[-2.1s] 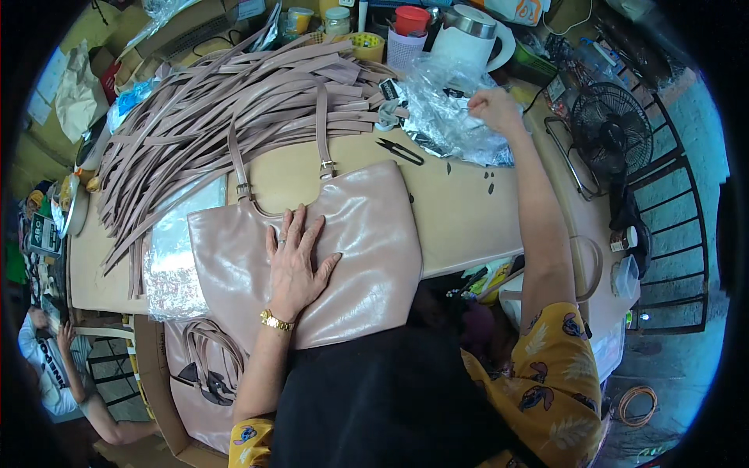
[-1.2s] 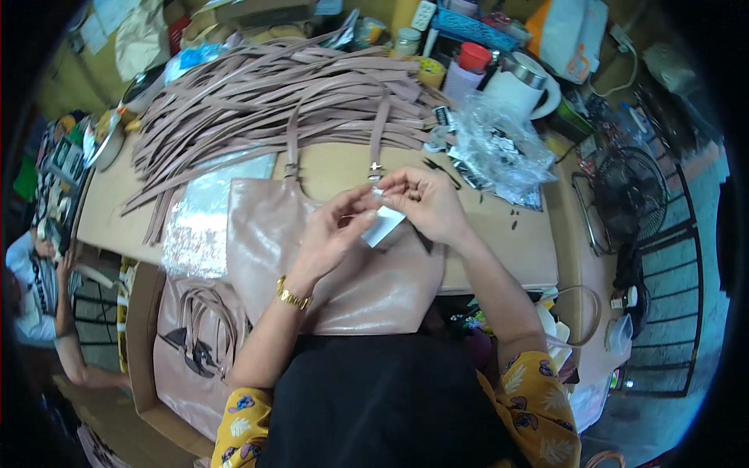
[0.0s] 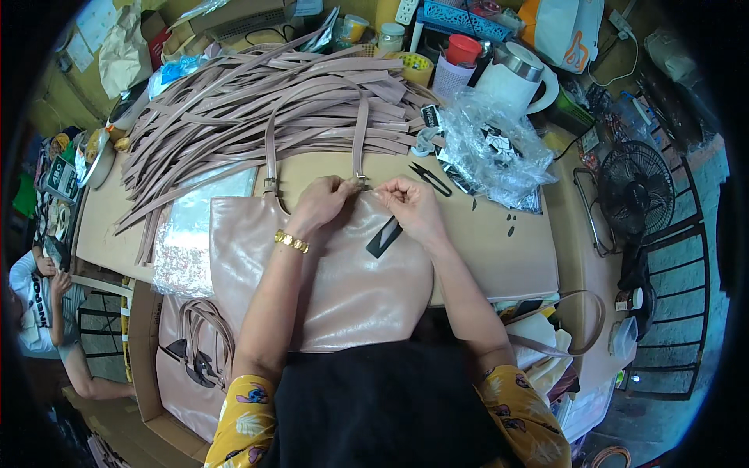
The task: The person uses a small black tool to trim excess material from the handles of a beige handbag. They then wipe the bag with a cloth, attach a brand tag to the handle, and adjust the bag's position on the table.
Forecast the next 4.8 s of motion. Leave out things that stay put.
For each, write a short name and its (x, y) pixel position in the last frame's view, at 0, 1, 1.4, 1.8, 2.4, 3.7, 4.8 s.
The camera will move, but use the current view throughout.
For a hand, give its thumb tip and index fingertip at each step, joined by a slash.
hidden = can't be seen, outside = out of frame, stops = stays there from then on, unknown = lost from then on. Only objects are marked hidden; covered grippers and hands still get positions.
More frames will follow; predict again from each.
black and white brand tag: (385, 236) (391, 211) (389, 209) (388, 210) (388, 213) (403, 202) (347, 225)
left hand: (351, 180)/(344, 193) (366, 201)/(356, 186) (363, 202)/(355, 188) (363, 202)/(356, 187) (362, 194)/(355, 186) (398, 210)/(372, 187) (327, 222)/(327, 210)
right hand: (378, 196)/(378, 193) (380, 182)/(384, 181) (381, 176)/(377, 173) (384, 172)/(383, 171) (375, 180)/(376, 177) (368, 172)/(366, 172) (359, 173)/(357, 171)

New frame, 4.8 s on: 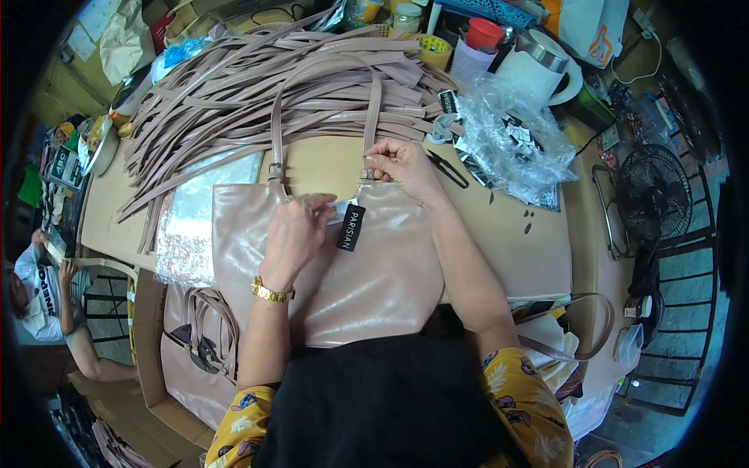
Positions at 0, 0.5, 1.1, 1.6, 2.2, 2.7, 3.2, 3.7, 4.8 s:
beige leather handbag: (330, 269) (330, 269) (330, 269) (330, 269) (330, 269) (329, 268) (324, 180) (326, 193) (350, 236)
black and white brand tag: (349, 225) (356, 211) (355, 212) (355, 212) (355, 226) (370, 185) stops
left hand: (331, 212)/(331, 200) (339, 193)/(342, 190) (334, 194)/(337, 187) (334, 190)/(341, 191) (352, 206)/(356, 209) (218, 204)/(209, 201) (214, 242)/(206, 201) (228, 249)/(228, 226) (262, 290)/(273, 283)
right hand: (366, 160)/(363, 157) (356, 182)/(356, 180) (350, 188)/(351, 187) (350, 187)/(352, 186) (354, 210)/(351, 191) (440, 211)/(445, 180) (471, 188)/(472, 157) (426, 227)/(427, 192) (379, 264)/(383, 226)

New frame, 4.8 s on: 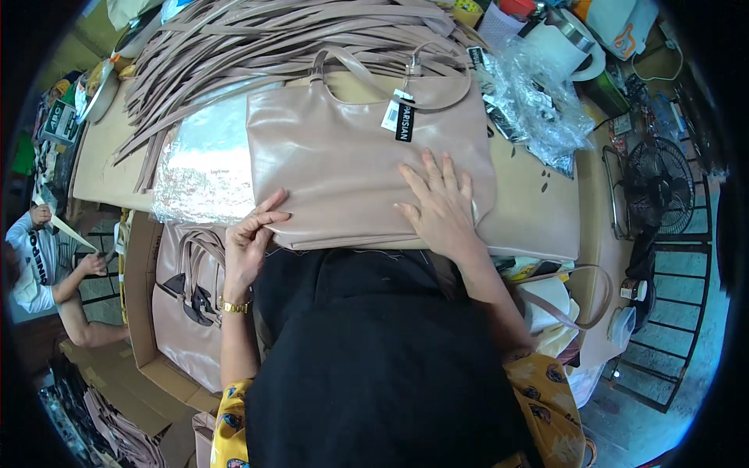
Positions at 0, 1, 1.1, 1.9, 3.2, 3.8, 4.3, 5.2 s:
beige leather handbag: (370, 173) (365, 165) (364, 167) (372, 174) (361, 167) (361, 167) (366, 170) (372, 212)
beige leather strap: hidden hidden hidden hidden (335, 159) (325, 205) (401, 313) (371, 179)
left hand: (272, 225)/(286, 217) (283, 225)/(256, 198) (284, 225)/(257, 197) (240, 229)/(251, 201) (268, 139)/(268, 124) (244, 227)/(239, 218) (286, 234)/(290, 217) (155, 261)/(158, 262)
right hand: (401, 203)/(408, 164) (281, 214)/(276, 204) (282, 214)/(277, 205) (451, 242)/(457, 199) (379, 204)/(386, 138) (435, 188)/(425, 176) (462, 211)/(446, 212) (567, 146)/(570, 157)

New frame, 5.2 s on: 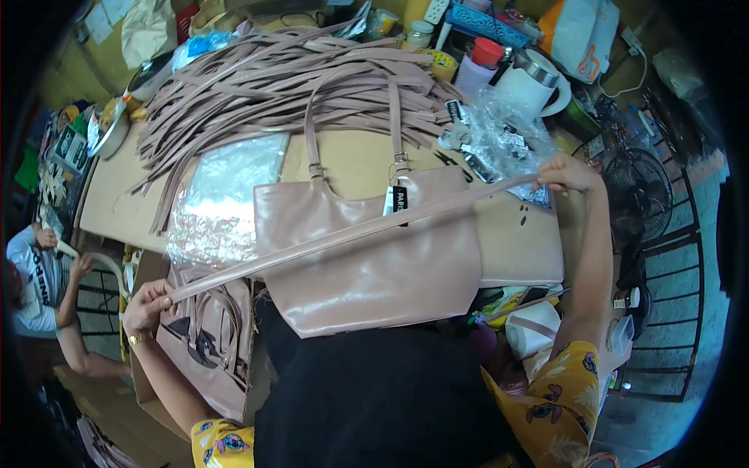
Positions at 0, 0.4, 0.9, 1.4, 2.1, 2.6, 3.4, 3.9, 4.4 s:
beige leather strap: (367, 227) (347, 183) (359, 17) (356, 51) (339, 48) stops
left hand: (168, 297)/(170, 299) (137, 225)/(148, 223) (329, 195)/(331, 197) (312, 177)/(316, 175) (315, 182)/(305, 166) (313, 180)/(308, 169) (307, 175)/(309, 171) (322, 176)/(310, 167) (315, 177)/(305, 163)
right hand: (539, 179)/(543, 189) (574, 135)/(577, 150) (338, 187)/(336, 198) (340, 155)/(337, 160) (317, 153)/(315, 155) (311, 165)/(311, 168) (311, 216)/(306, 212) (321, 139)/(324, 146) (319, 135)/(318, 147)

